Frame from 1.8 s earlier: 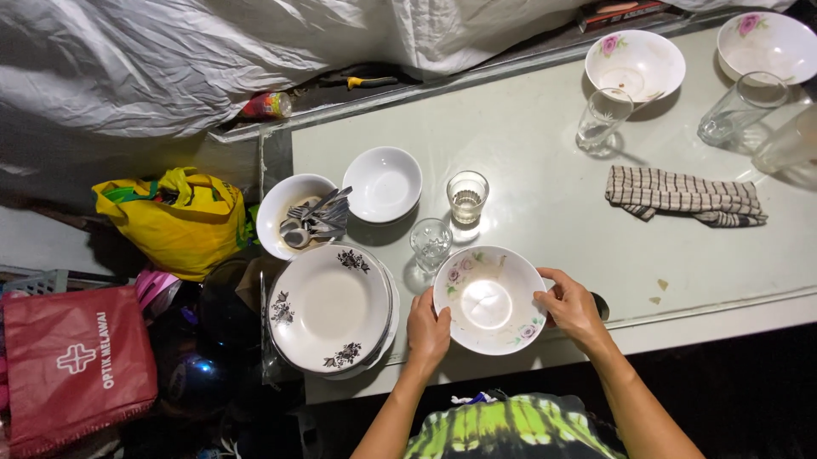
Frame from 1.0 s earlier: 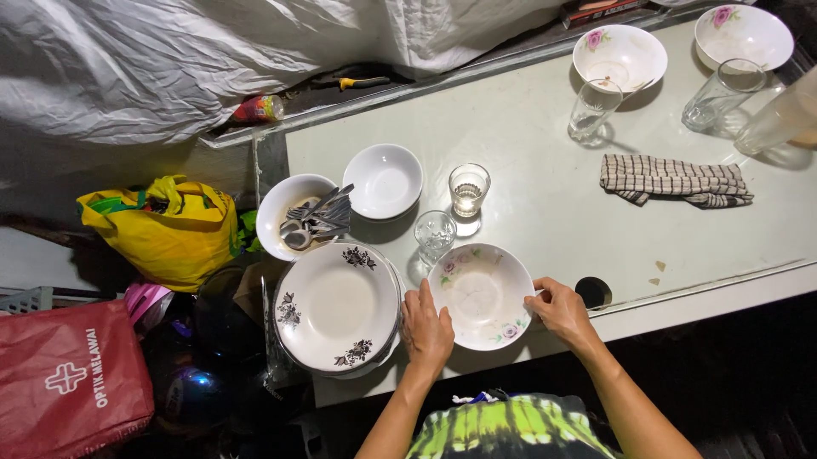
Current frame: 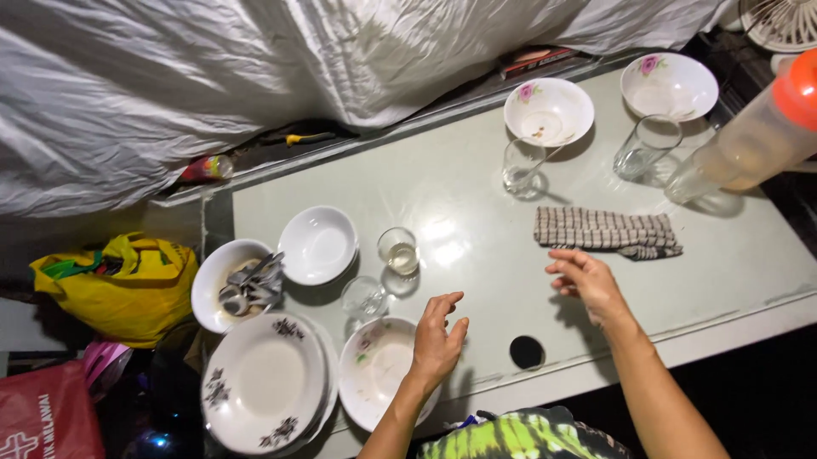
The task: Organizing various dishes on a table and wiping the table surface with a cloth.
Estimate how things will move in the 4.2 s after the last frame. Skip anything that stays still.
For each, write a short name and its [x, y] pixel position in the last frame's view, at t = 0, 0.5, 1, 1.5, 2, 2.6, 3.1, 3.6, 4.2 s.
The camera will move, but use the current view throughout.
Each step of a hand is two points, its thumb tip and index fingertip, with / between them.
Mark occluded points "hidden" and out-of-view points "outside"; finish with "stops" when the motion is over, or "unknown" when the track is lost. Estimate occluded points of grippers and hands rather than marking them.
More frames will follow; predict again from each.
white bowl with pink roses: [549, 112] [549, 112] [545, 79] [524, 209] [437, 347] [400, 373] [397, 366] stops
left hand: [463, 320]/[460, 294] [489, 243]/[483, 229] [485, 212]/[486, 203] [448, 226]/[467, 206] [387, 355]/[390, 340] [362, 389]/[343, 368] [389, 383]/[383, 361] [468, 365]/[467, 344] [401, 295]/[383, 278]
right hand: [558, 264]/[551, 258] [559, 155]/[564, 155] [561, 115]/[565, 104] [565, 195]/[552, 188] [483, 329]/[469, 307] [451, 358]/[443, 332] [472, 372]/[469, 347] [528, 362]/[522, 342] [541, 305]/[529, 296]

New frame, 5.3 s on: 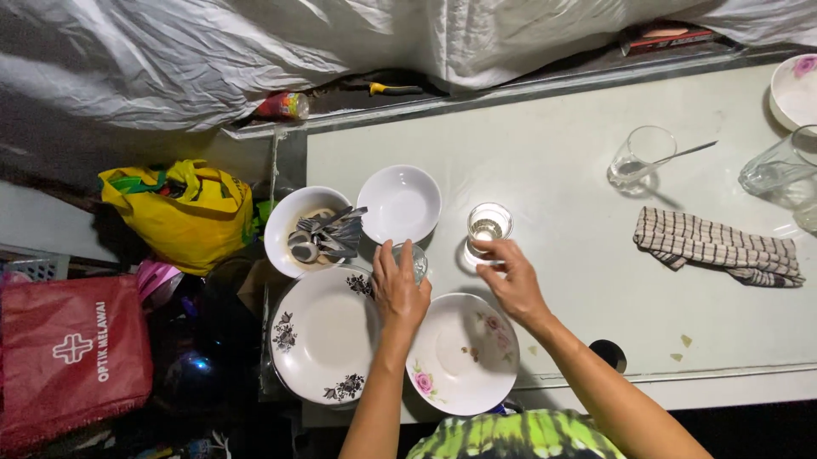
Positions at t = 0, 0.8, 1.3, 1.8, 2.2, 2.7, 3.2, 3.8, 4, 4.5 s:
yellowish ribbed drinking glass: [489, 227] [457, 244] stops
clear drinking glass: [641, 158] [641, 158] [641, 158] [641, 161] [594, 195] [503, 270] [488, 273] stops
long metal spoon: [666, 159] [666, 159] [666, 159] [677, 160] [636, 186] [526, 260] [512, 267] [510, 267] [464, 278] [354, 260]
left hand: [424, 280]/[406, 242] [465, 259]/[441, 236] [499, 270]/[469, 232] [553, 267]/[525, 230] [556, 266]/[529, 233] [497, 290]/[475, 266] [486, 294]/[463, 269] [465, 290]/[455, 264] [433, 285]/[415, 257] [345, 259]/[349, 244]
right hand: [476, 269]/[471, 247] [481, 243]/[476, 228] [555, 225]/[572, 209] [654, 158]/[669, 148] [622, 196]/[614, 177] [522, 269]/[510, 248] [504, 270]/[500, 252] [528, 262]/[515, 257] [488, 282]/[476, 273] [387, 270]/[375, 261]

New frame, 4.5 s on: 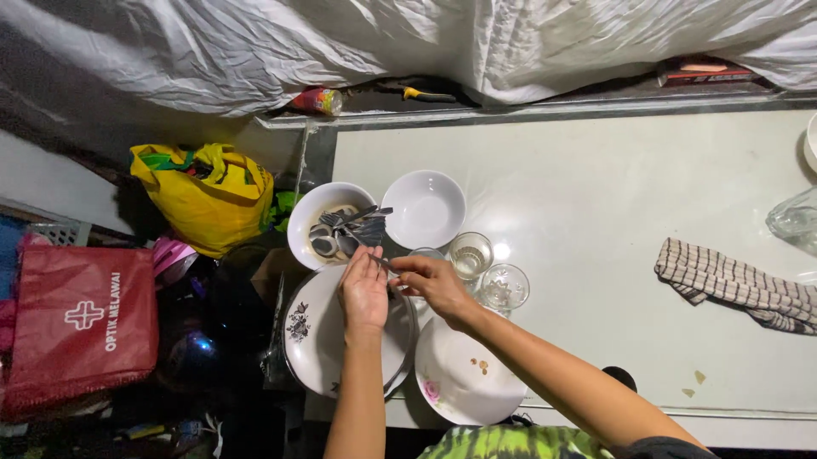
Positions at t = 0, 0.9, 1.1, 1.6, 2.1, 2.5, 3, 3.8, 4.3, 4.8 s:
tall clear drinking glass: [794, 218] [794, 218] [794, 218] [781, 213] [669, 235] [547, 239] [513, 237] stops
long metal spoon: hidden hidden hidden hidden [709, 243] [563, 240] [531, 238] [527, 229] [528, 215] [387, 249]
left hand: [362, 258]/[366, 245] [480, 263]/[476, 238] [569, 277]/[563, 253] [625, 309]/[618, 293] [635, 268]/[620, 240] [528, 243]/[521, 225] [499, 246]/[497, 229] [486, 251]/[492, 239] [466, 252]/[476, 236] [371, 257]/[378, 243]
right hand: [405, 273]/[393, 264] [703, 251]/[699, 237] [795, 248]/[794, 243] [791, 210]/[787, 217] [694, 248]/[690, 218] [563, 247]/[549, 221] [529, 244]/[518, 228] [532, 220]/[533, 209] [579, 219]/[575, 215] [413, 262]/[407, 257]

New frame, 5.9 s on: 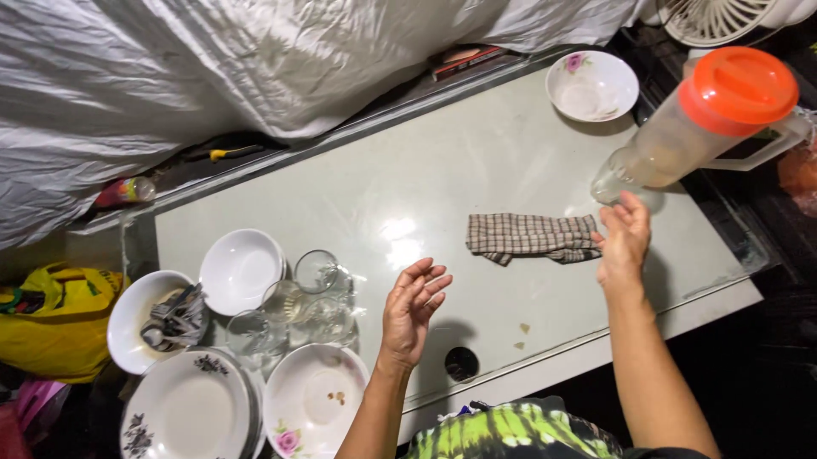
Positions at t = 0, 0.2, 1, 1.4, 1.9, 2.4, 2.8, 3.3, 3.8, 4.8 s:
white bowl with pink roses: [592, 85] [592, 85] [592, 85] [592, 85] [592, 85] [592, 85] [592, 85] [592, 85] [592, 85] [541, 171]
cloudy patterned drinking glass: [619, 176] [619, 178] [510, 291] [427, 299] [382, 284] [369, 285] stops
left hand: [419, 279]/[428, 263] [458, 276]/[466, 263] [460, 282]/[469, 273] [402, 311]/[410, 294] [388, 318]/[363, 291] [386, 329]/[361, 290] [385, 327]/[364, 287] [499, 268]/[494, 222] [535, 239]/[535, 200] [498, 233]/[478, 221]
right hand: [606, 211]/[624, 192] [640, 179]/[659, 177] [519, 266]/[500, 263] [444, 286]/[438, 274] [402, 272]/[389, 257] [389, 274]/[379, 258] [388, 272]/[390, 253] [543, 222]/[538, 210] [591, 170]/[597, 151] [578, 197]/[588, 183]

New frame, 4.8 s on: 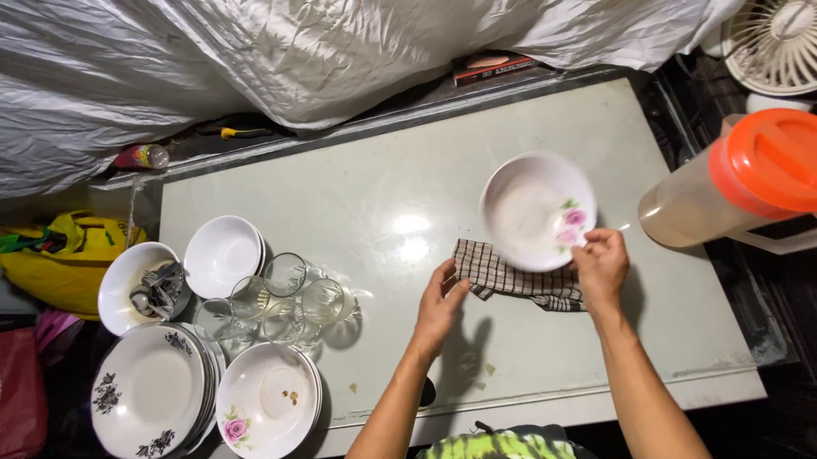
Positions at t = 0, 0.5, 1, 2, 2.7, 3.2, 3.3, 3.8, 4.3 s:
white bowl with pink roses: [539, 212] [474, 324] [379, 399] [276, 391] [242, 403] [156, 398] [160, 393] [169, 380] [142, 397]
left hand: [466, 281]/[453, 259] [423, 320]/[432, 300] [326, 392]/[333, 368] [261, 420]/[240, 394] [201, 450]/[189, 412] [130, 441]/[112, 413] [134, 435]/[119, 411] [143, 422]/[114, 409] [248, 418]/[232, 386]
right hand: [573, 249]/[589, 235] [540, 310]/[533, 286] [420, 360]/[413, 349] [311, 418]/[321, 376] [282, 438]/[297, 374] [195, 409]/[199, 365] [199, 402]/[202, 362] [211, 398]/[218, 365] [340, 357]/[345, 329]

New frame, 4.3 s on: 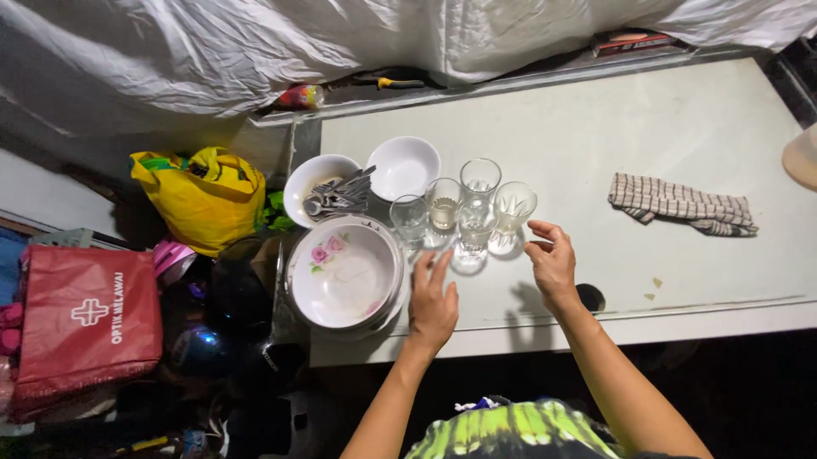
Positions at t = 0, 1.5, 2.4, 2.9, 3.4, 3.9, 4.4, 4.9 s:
clear drinking glass: [474, 226] [422, 241] stops
cloudy patterned drinking glass: [512, 208] [512, 208] [483, 215] [466, 225] [459, 228] stops
checkered cloth: [682, 205] [682, 205] [682, 205] [682, 205] [682, 205] [682, 205] [650, 205] [652, 214]
left hand: [451, 286]/[448, 251] [436, 261]/[429, 253] [471, 227]/[458, 219] [452, 252]/[446, 240] [484, 291]/[484, 286] [507, 323]/[501, 308] [579, 272]/[573, 254] [609, 238]/[610, 199]
right hand: [527, 246]/[531, 223] [465, 260]/[447, 239] [478, 238]/[483, 191] [465, 251]/[465, 200] [524, 291]/[524, 264] [596, 303]/[600, 283] [692, 230]/[694, 203] [671, 233]/[660, 216]

